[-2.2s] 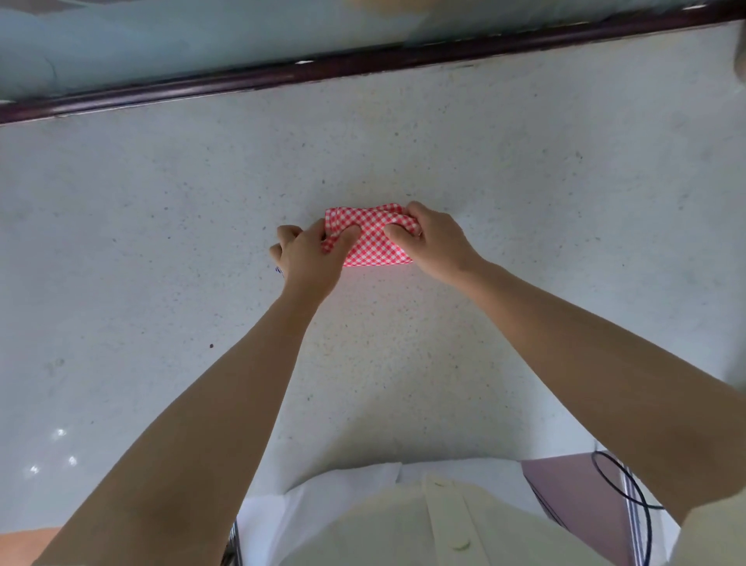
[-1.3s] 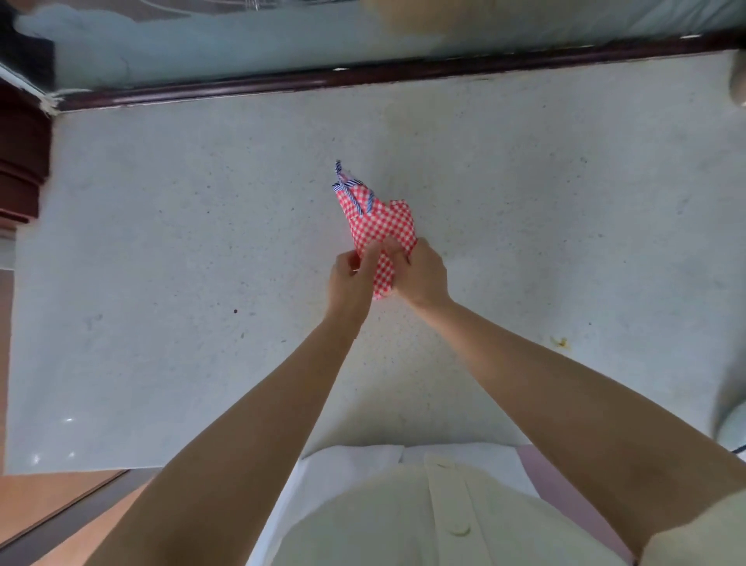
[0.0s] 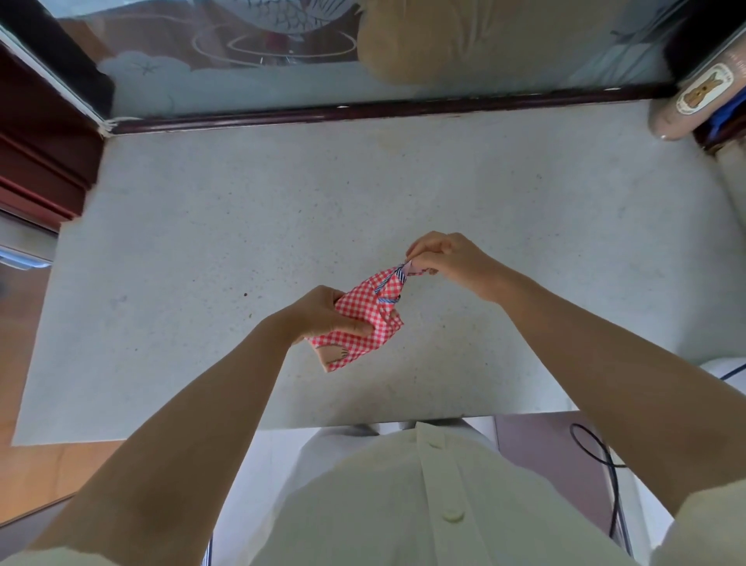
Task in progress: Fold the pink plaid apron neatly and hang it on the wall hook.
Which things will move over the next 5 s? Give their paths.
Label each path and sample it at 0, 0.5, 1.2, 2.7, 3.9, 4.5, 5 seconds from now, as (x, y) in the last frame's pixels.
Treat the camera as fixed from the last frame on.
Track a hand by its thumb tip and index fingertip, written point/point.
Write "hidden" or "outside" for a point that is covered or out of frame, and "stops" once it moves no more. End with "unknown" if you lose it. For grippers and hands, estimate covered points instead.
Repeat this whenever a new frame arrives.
pink plaid apron: (362, 315) (362, 319) (357, 312) (352, 265) (347, 257) (381, 237) (394, 299)
left hand: (376, 330)/(362, 311) (374, 335)/(360, 316) (369, 324)/(357, 312) (368, 260)/(361, 263) (363, 252)/(347, 255) (348, 271)/(355, 279) (399, 288)/(404, 285)
right hand: (409, 261)/(406, 264) (393, 289)/(398, 289) (391, 253)/(394, 258) (379, 279)/(372, 290) (353, 270)/(356, 278) (388, 244)/(379, 252) (392, 295)/(407, 297)

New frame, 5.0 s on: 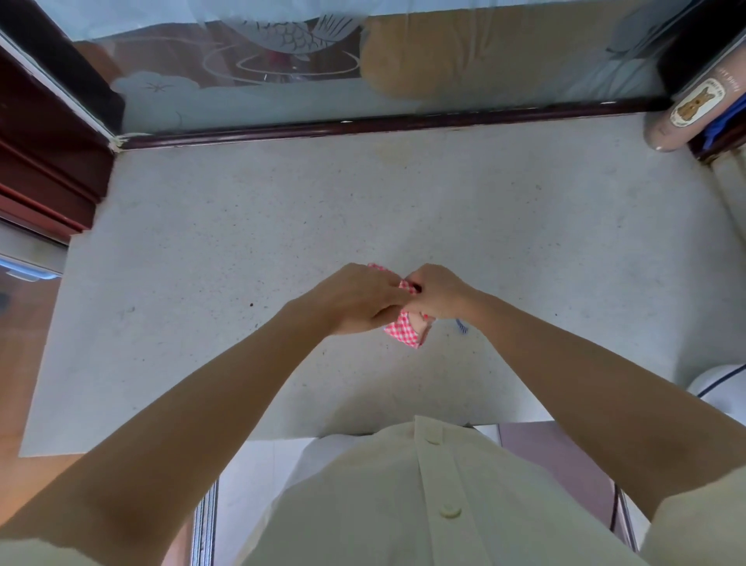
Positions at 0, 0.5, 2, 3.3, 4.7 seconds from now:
pink plaid apron: (399, 308) (376, 338) (373, 302) (389, 311) (391, 309)
left hand: (404, 297)/(409, 294) (388, 294)/(389, 312) (326, 274)/(346, 283) (386, 318)/(385, 330) (397, 319)/(400, 311)
right hand: (396, 304)/(412, 307) (389, 333)/(410, 325) (376, 301)/(387, 304) (406, 323)/(392, 305) (404, 322)/(415, 291)

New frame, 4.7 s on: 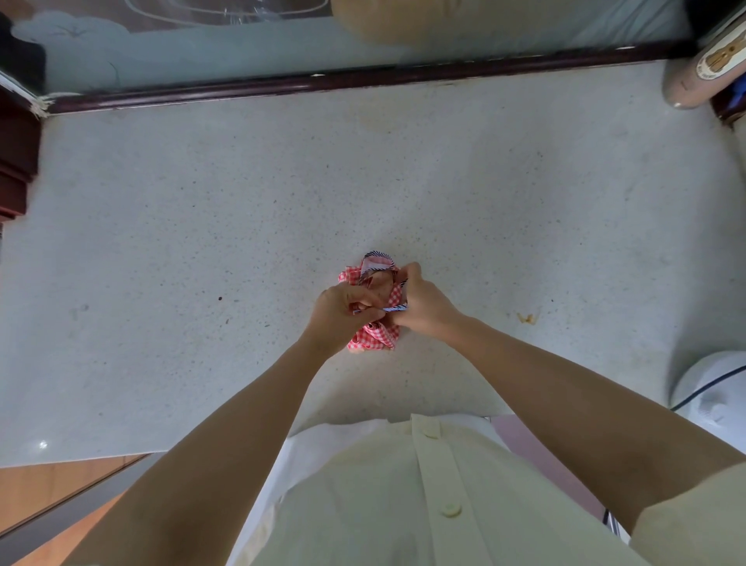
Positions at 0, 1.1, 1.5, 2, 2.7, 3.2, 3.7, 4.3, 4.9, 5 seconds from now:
pink plaid apron: (374, 302) (375, 300) (371, 299) (372, 298) (373, 299) (375, 296) (366, 294) stops
left hand: (380, 315)/(383, 306) (385, 305)/(384, 303) (384, 297)/(381, 305) (379, 291)/(380, 298) (368, 302)/(370, 295) (377, 302)/(370, 301) (370, 298)/(357, 312) (371, 292)/(372, 290) stops
right hand: (388, 315)/(400, 279) (380, 288)/(397, 302) (397, 302)/(386, 282) (385, 301)/(388, 294) (386, 302)/(384, 306) (383, 295)/(383, 304) (388, 291)/(378, 291) (388, 302)/(383, 286) (374, 286)/(382, 286) (369, 286)/(378, 284)

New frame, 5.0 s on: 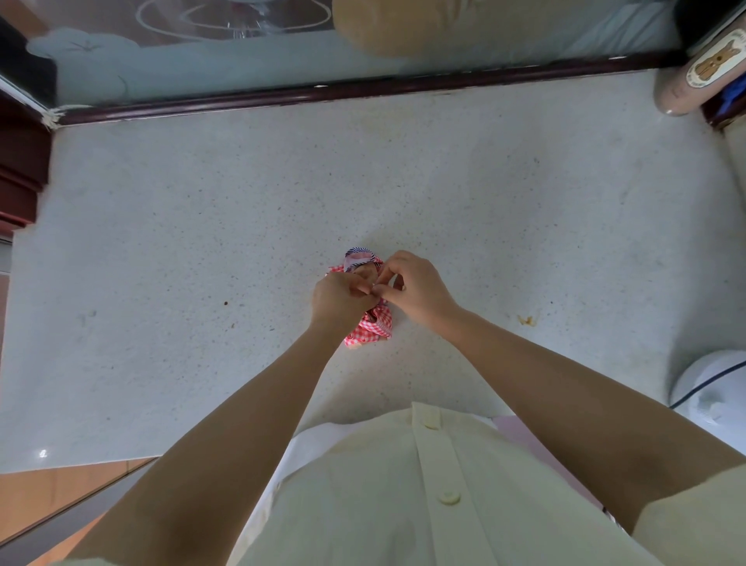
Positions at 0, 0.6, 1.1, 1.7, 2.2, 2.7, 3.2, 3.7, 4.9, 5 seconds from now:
pink plaid apron: (365, 298) (364, 297) (356, 294) (354, 296) (354, 296) (356, 294) (360, 297) (416, 335) (668, 238) (705, 220)
left hand: (377, 295)/(377, 289) (372, 286)/(369, 296) (365, 297)/(366, 297) (363, 301)/(362, 297) (364, 308)/(362, 305) (351, 302)/(346, 293) (340, 281)/(352, 294) (423, 317)/(407, 283) (632, 205)/(650, 218) (660, 185)/(685, 204)
right hand: (372, 290)/(381, 287) (370, 297)/(374, 291) (374, 296)/(377, 300) (375, 291)/(376, 300) (373, 296)/(382, 309) (390, 294)/(390, 286) (370, 316)/(378, 265) (413, 304)/(421, 297) (696, 229)/(688, 194) (740, 205)/(742, 171)

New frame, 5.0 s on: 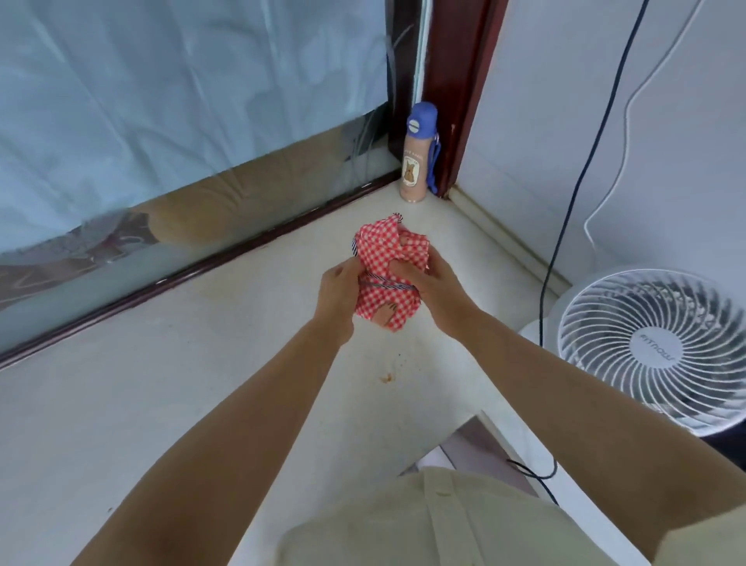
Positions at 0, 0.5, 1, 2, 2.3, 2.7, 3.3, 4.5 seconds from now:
pink plaid apron: (389, 271) (466, 178) (577, 16) outside hidden hidden hidden outside
left hand: (357, 263)/(375, 267) (446, 152)/(443, 165) outside outside unknown
right hand: (385, 260)/(393, 239) (473, 150)/(483, 141) outside outside unknown

